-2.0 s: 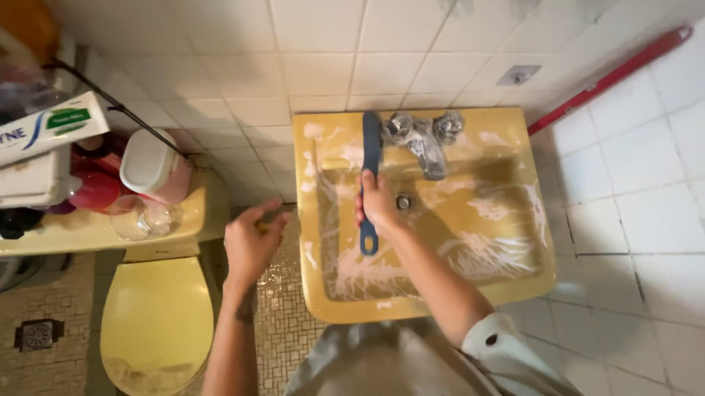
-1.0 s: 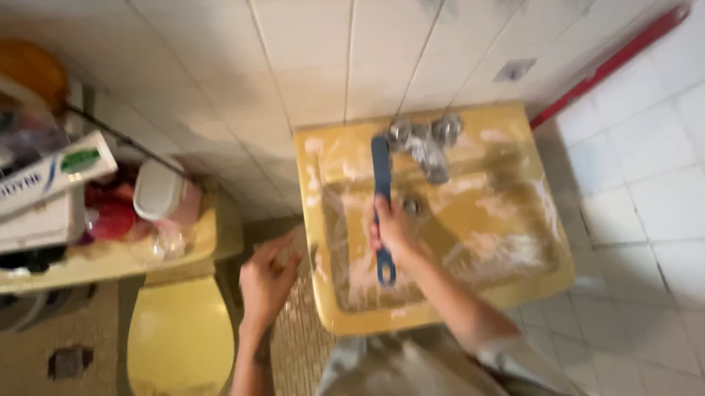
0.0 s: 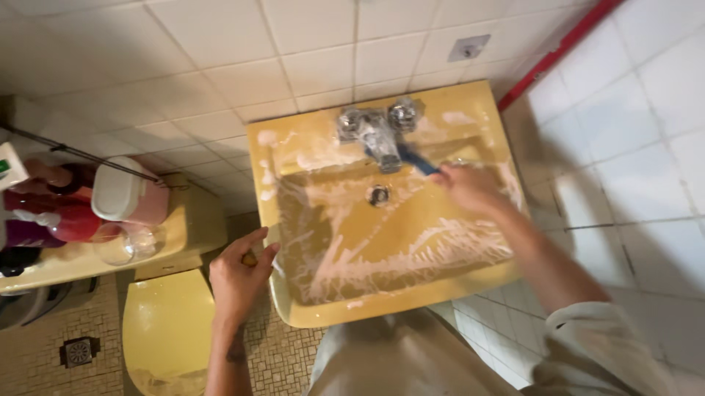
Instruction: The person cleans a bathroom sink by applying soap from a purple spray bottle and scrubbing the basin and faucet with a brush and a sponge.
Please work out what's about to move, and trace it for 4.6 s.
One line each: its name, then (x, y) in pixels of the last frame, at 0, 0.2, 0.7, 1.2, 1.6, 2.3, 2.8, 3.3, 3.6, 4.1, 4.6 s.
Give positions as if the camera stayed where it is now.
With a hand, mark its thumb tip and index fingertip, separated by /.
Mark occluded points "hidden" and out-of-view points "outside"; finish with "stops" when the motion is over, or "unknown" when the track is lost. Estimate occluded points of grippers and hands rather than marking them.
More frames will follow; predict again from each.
blue long-handled scrub brush: (430, 169) (466, 176) (434, 157) (443, 157) (486, 150) (514, 157) (512, 164) (478, 143) (477, 145) (503, 169) (431, 233)
small yellow sponge: (250, 260) (270, 255) (298, 243) (325, 230) (327, 232) (336, 226) (340, 227) (343, 233) (331, 237) (317, 246) (295, 258)
left hand: (275, 246)/(263, 228) (296, 241)/(285, 222) (317, 249)/(304, 232) (350, 221)/(338, 205) (349, 221)/(337, 204) (363, 215)/(351, 198) (366, 213)/(353, 196) (366, 223)/(355, 206) (357, 224)/(344, 207) (346, 234)/(334, 216) (317, 244)/(307, 228)
right hand: (435, 178)/(444, 179) (463, 176)/(463, 188) (445, 153)/(431, 177) (447, 148)/(445, 174) (493, 143)/(496, 162) (498, 144)/(496, 168) (508, 152)/(509, 182) (481, 146)/(480, 173) (478, 146)/(478, 172) (492, 151)/(493, 180) (431, 226)/(433, 238)

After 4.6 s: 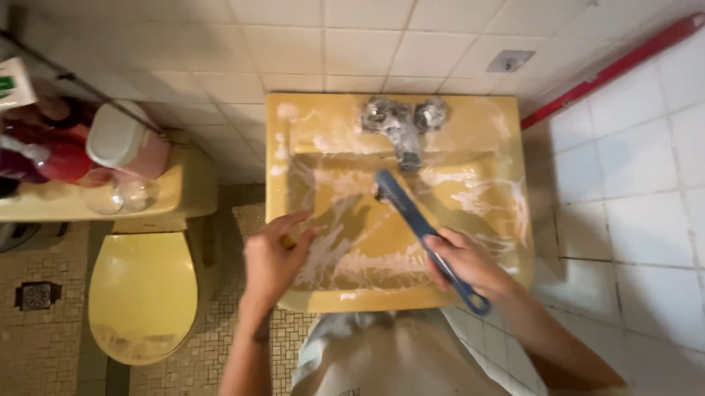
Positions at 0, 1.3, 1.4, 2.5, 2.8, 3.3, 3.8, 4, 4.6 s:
blue long-handled scrub brush: (428, 240) (316, 180) (310, 181) (305, 164) (373, 182) (357, 158) (415, 178) (422, 178) (384, 200)
small yellow sponge: (287, 241) (232, 241) (242, 237) (271, 220) (263, 218) (269, 221) (250, 224) (267, 224) (269, 239)
left hand: (313, 231)/(305, 213) (257, 229)/(249, 211) (266, 226)/(258, 208) (293, 207)/(286, 192) (290, 203)/(282, 188) (288, 210)/(280, 194) (278, 213)/(268, 197) (295, 212)/(285, 194) (294, 227)/(285, 209)
right hand: (430, 233)/(429, 246) (314, 173)/(317, 197) (314, 173)/(317, 203) (307, 161)/(310, 186) (364, 168)/(367, 193) (361, 163)/(364, 176) (411, 183)/(418, 187) (415, 186)/(421, 187) (385, 203)/(375, 222)

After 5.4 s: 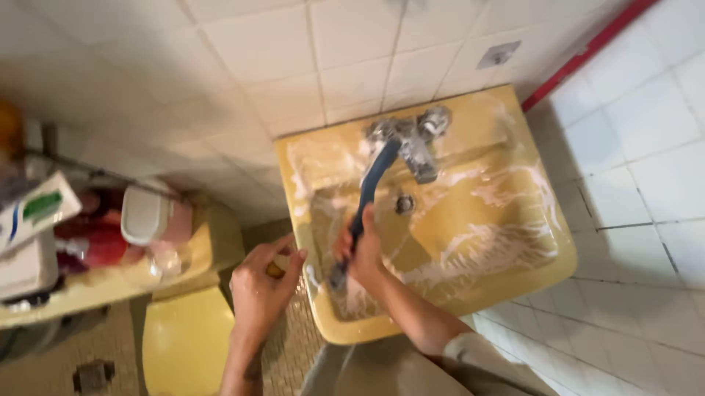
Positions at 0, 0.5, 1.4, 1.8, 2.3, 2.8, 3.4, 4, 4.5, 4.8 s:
blue long-handled scrub brush: (362, 207) (499, 186) (501, 158) (476, 154) (464, 148) (521, 155) (442, 107) (450, 86) (478, 74) (482, 78)
small yellow sponge: (274, 270) hidden hidden hidden hidden hidden (320, 270) (337, 256) hidden hidden
left hand: (299, 253)/(289, 238) (371, 170)/(363, 155) (408, 106)/(412, 95) (470, 107)/(462, 98) (460, 102)/(463, 98) (366, 177)/(349, 167) (341, 255)/(327, 243) (355, 244)/(340, 228) (389, 179)/(378, 164) (385, 174)/(373, 163)
right hand: (372, 215)/(353, 234) (499, 195)/(506, 203) (502, 160)/(504, 171) (477, 156)/(479, 169) (471, 152)/(473, 170) (531, 156)/(525, 162) (441, 100)/(472, 118) (433, 92)/(458, 80) (453, 83)/(476, 69) (463, 87)/(492, 80)

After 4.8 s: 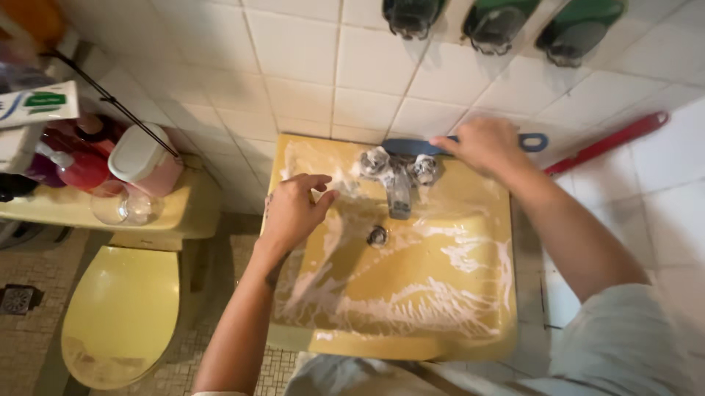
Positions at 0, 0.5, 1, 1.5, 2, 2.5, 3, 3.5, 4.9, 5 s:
blue long-handled scrub brush: (460, 144) (491, 156) (469, 147) (493, 154) (475, 160) (479, 179) (466, 257) (436, 272) (439, 149) (447, 161)
small yellow sponge: hidden hidden hidden (288, 219) (300, 223) (312, 227) (324, 231) hidden (407, 224) (395, 228)
left hand: (333, 198)/(327, 184) (281, 221)/(271, 212) (337, 210)/(330, 196) (315, 215)/(308, 200) (350, 215)/(340, 197) (257, 237)/(244, 221) (353, 235)/(348, 220) (446, 304)/(433, 297) (420, 173)/(425, 157) (425, 175)/(436, 158)
right hand: (440, 146)/(471, 149) (513, 141)/(524, 161) (490, 131)/(498, 146) (512, 139)/(524, 151) (507, 154)/(513, 173) (506, 189)/(510, 201) (495, 271)/(485, 289) (443, 302)/(431, 323) (419, 215)/(424, 206) (405, 222)/(399, 213)

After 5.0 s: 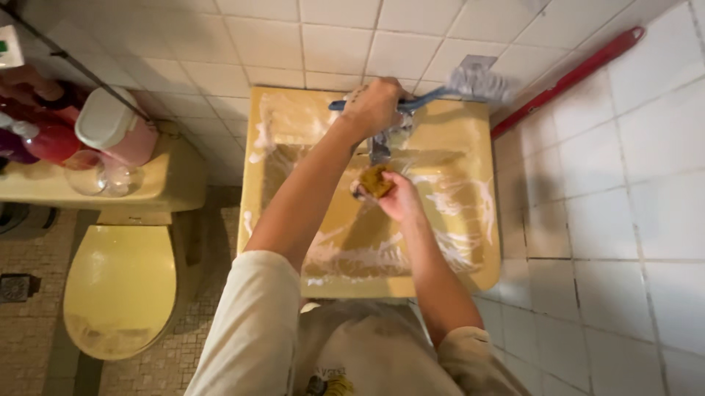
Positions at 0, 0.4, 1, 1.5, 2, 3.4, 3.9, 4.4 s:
blue long-handled scrub brush: (419, 101) (424, 107) (428, 104) (427, 106) (399, 87) (322, 180) (328, 190) (300, 231)
small yellow sponge: (376, 181) (368, 175) (369, 185) (377, 174) (460, 130) (497, 211) (495, 256) (415, 284)
left hand: (397, 119)/(407, 101) (409, 119)/(407, 101) (416, 110)/(412, 96) (407, 107)/(416, 93) (374, 136)/(365, 117) (331, 207)/(324, 202) (336, 224)/(329, 217) (305, 264)/(299, 256)
right hand: (385, 174)/(379, 166) (360, 175)/(365, 166) (366, 175)/(364, 166) (375, 168)/(375, 158) (459, 136)/(468, 127) (487, 210)/(489, 211) (492, 264)/(488, 263) (434, 299)/(427, 287)

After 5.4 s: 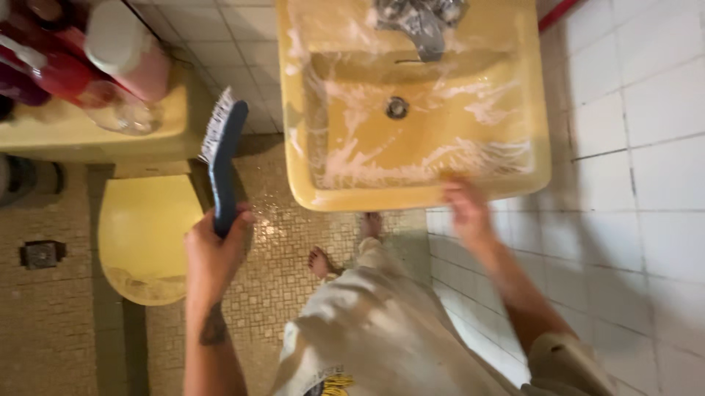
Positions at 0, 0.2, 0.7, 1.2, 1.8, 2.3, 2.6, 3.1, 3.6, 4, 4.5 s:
blue long-handled scrub brush: (221, 176) (232, 158) (201, 184) (203, 180) (220, 178) (204, 186) (230, 168) (227, 175) (235, 166) (237, 160) (237, 160)
small yellow sponge: (452, 180) (320, 176) (285, 118) (271, 61) (272, 33) (315, 17) (320, 19) outside (316, 11) (329, 15) (359, 14)
left hand: (250, 211)/(247, 209) (255, 202)/(248, 199) (227, 213)/(224, 210) (230, 211)/(229, 209) (247, 207)/(243, 205) (240, 214)/(235, 214) (254, 202)/(250, 198) (254, 199)/(249, 197) (258, 195)/(254, 192) (264, 194)/(259, 192) (270, 190)/(265, 188)
right hand: (436, 196)/(427, 193) (355, 205)/(347, 202) (300, 141)/(291, 143) (294, 103)/(289, 110) (283, 41)/(277, 41) (325, 26)/(320, 22) (333, 25)/(327, 21) (331, 4)/outside (336, 10)/(326, 5) (328, 18)/(319, 12) (366, 45)/(357, 28)

